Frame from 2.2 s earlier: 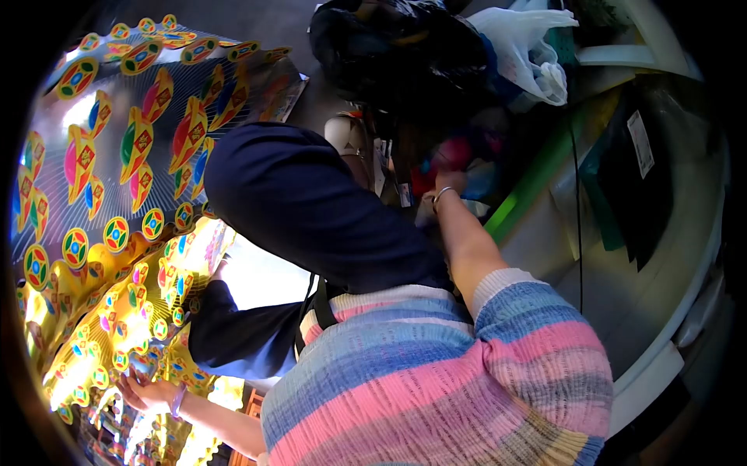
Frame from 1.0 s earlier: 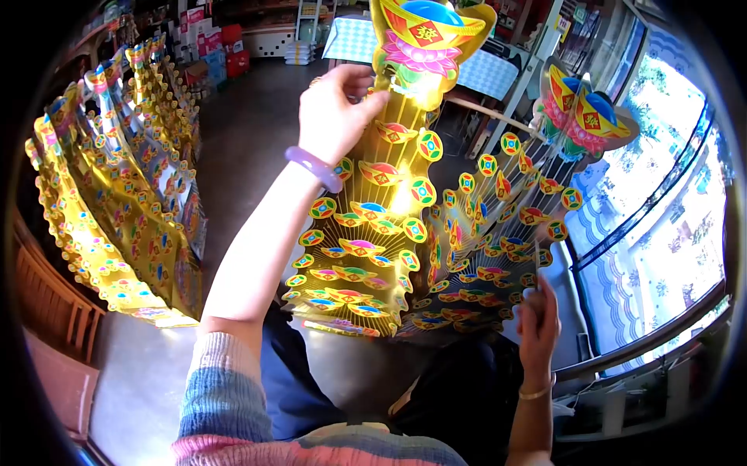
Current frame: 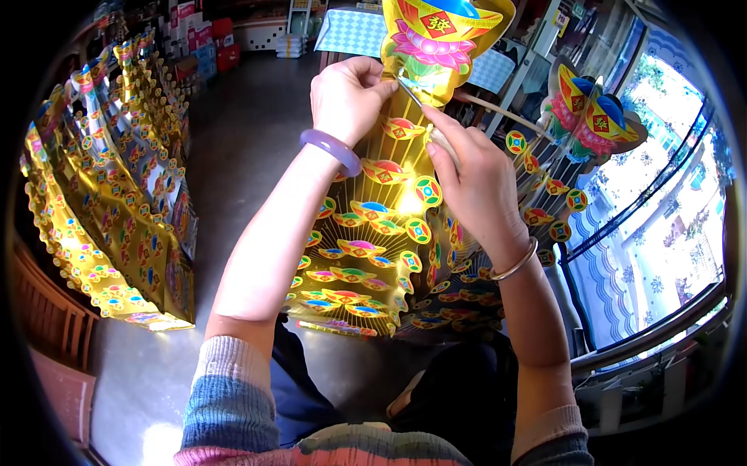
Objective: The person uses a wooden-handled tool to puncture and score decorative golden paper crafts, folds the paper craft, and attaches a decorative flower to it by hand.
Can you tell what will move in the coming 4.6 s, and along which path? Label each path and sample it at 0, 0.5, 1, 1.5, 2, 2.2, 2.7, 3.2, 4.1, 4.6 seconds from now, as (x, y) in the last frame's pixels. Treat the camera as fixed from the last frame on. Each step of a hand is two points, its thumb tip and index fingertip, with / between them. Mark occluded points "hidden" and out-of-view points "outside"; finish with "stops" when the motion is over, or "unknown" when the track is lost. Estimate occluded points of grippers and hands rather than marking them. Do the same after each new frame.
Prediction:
wooden-handled awl: (434, 128) (431, 127) (429, 126) (426, 125) (423, 126) (424, 123) (426, 124) (423, 121) (416, 111) (502, 161)
right hand: (434, 150)/(428, 113) (434, 149)/(428, 113) (436, 146)/(426, 113) (429, 146)/(423, 112) (429, 146)/(421, 112) (430, 142)/(421, 108) (426, 138)/(419, 109) (426, 140)/(422, 110) (414, 128)/(412, 98) (504, 159)/(511, 139)

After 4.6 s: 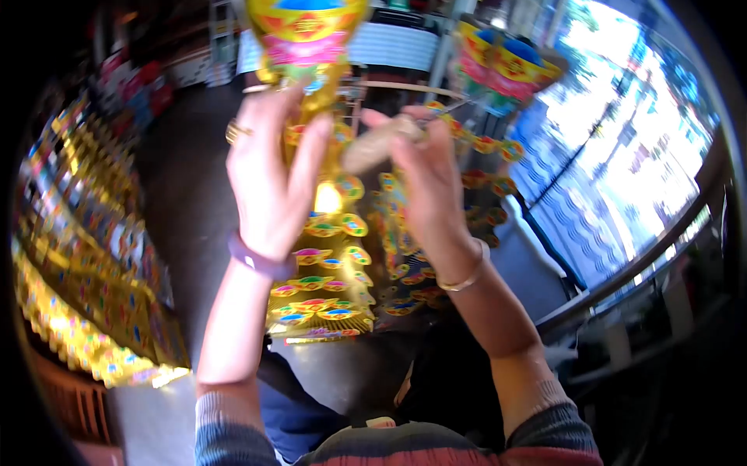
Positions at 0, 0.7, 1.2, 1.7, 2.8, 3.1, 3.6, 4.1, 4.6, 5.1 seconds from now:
wooden-handled awl: (394, 136) (481, 131) (490, 129) (489, 130) (493, 130) (483, 126) (485, 127) (493, 128) (443, 171) (395, 246)
left hand: (320, 119)/(299, 82) (466, 149)/(461, 122) (480, 142)/(472, 118) (477, 143)/(472, 119) (482, 142)/(487, 116) (478, 136)/(468, 117) (476, 141)/(475, 119) (483, 139)/(481, 113) (435, 188)/(428, 164) (397, 268)/(384, 241)
right hand: (394, 134)/(400, 112) (505, 118)/(504, 115) (503, 115)/(504, 113) (502, 117)/(507, 110) (506, 118)/(511, 113) (506, 118)/(510, 114) (506, 120)/(510, 115) (506, 120)/(510, 115) (507, 121)/(508, 117) (503, 188)/(503, 175)

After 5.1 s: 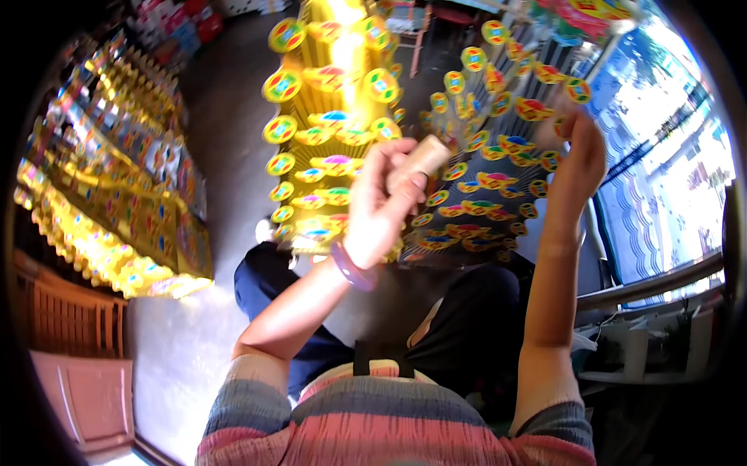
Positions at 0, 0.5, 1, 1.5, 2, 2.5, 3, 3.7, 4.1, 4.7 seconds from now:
wooden-handled awl: (430, 155) (388, 252) (307, 261) stops
left hand: (427, 181)/(417, 148) (339, 270)/(329, 257) (286, 243)/(281, 239) stops
right hand: (566, 122)/(567, 109) (386, 266)/(382, 244) (309, 271)/(304, 257) (307, 264)/(303, 254) stops

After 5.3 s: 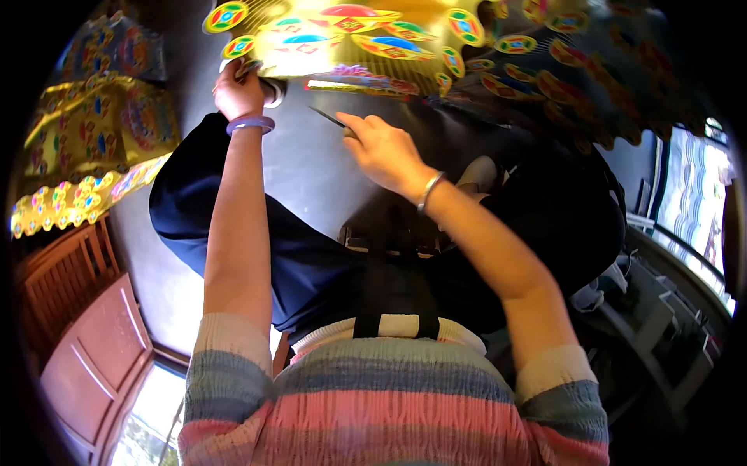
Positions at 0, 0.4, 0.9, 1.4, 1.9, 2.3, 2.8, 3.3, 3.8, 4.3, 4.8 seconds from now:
wooden-handled awl: (347, 128) (539, 159) (504, 142) (467, 88) (456, 84) (446, 81) (439, 81) stops
left hand: (251, 69)/(240, 65) (407, 109)/(401, 95) (400, 61)/(394, 61) (387, 63)/(383, 55) (392, 64)/(388, 52) (393, 64)/(389, 51) (392, 64)/(392, 53) (394, 62)/(396, 55) (391, 59)/(395, 54) (389, 58)/(392, 51) (383, 56)/(381, 48)
right hand: (350, 141)/(344, 120) (548, 173)/(535, 152) (516, 155)/(501, 137) (471, 106)/(461, 83) (462, 104)/(453, 80) (449, 98)/(442, 77) (446, 97)/(437, 77) (446, 94)/(436, 76) (440, 90)/(428, 74) stops

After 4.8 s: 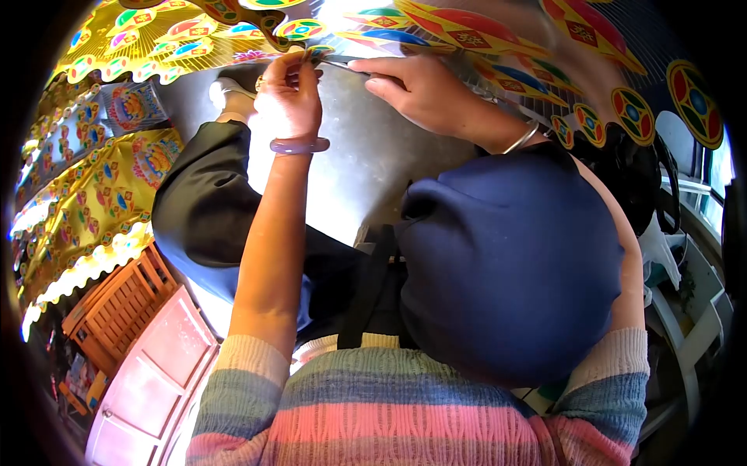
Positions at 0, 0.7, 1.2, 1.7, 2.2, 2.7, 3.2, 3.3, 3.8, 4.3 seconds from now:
right hand: (371, 84)/(352, 65) (374, 84)/(359, 69) (373, 86)/(358, 67) (375, 83)/(357, 68) (376, 80)/(354, 63) (376, 78)/(355, 59) (371, 79)/(353, 60) (366, 82)/(348, 64) (358, 80)/(339, 65) (397, 84)/(380, 70)

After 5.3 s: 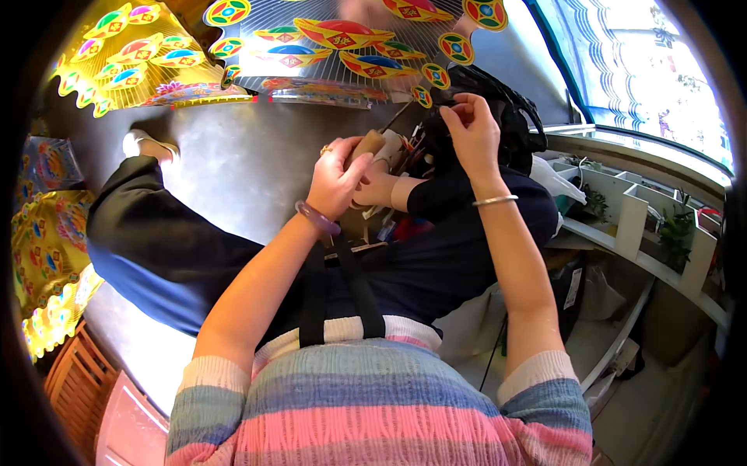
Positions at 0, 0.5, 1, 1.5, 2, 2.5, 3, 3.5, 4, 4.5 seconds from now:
wooden-handled awl: (375, 139) (381, 126) (383, 122) (385, 119) (383, 115) (387, 108) (389, 109) (388, 112) (384, 118) (384, 117)
left hand: (370, 155)/(369, 143) (376, 140)/(370, 128) (379, 137)/(371, 125) (378, 134)/(371, 122) (377, 128)/(370, 112) (383, 121)/(376, 102) (383, 122)/(378, 101) (386, 123)/(376, 110) (380, 132)/(369, 119) (382, 130)/(370, 117)
right hand: (438, 112)/(448, 100) (425, 94)/(432, 93) (429, 91)/(433, 88) (429, 91)/(431, 87) (429, 90)/(431, 90) (433, 93)/(442, 99) (435, 90)/(436, 88) (434, 92)/(439, 94) stops

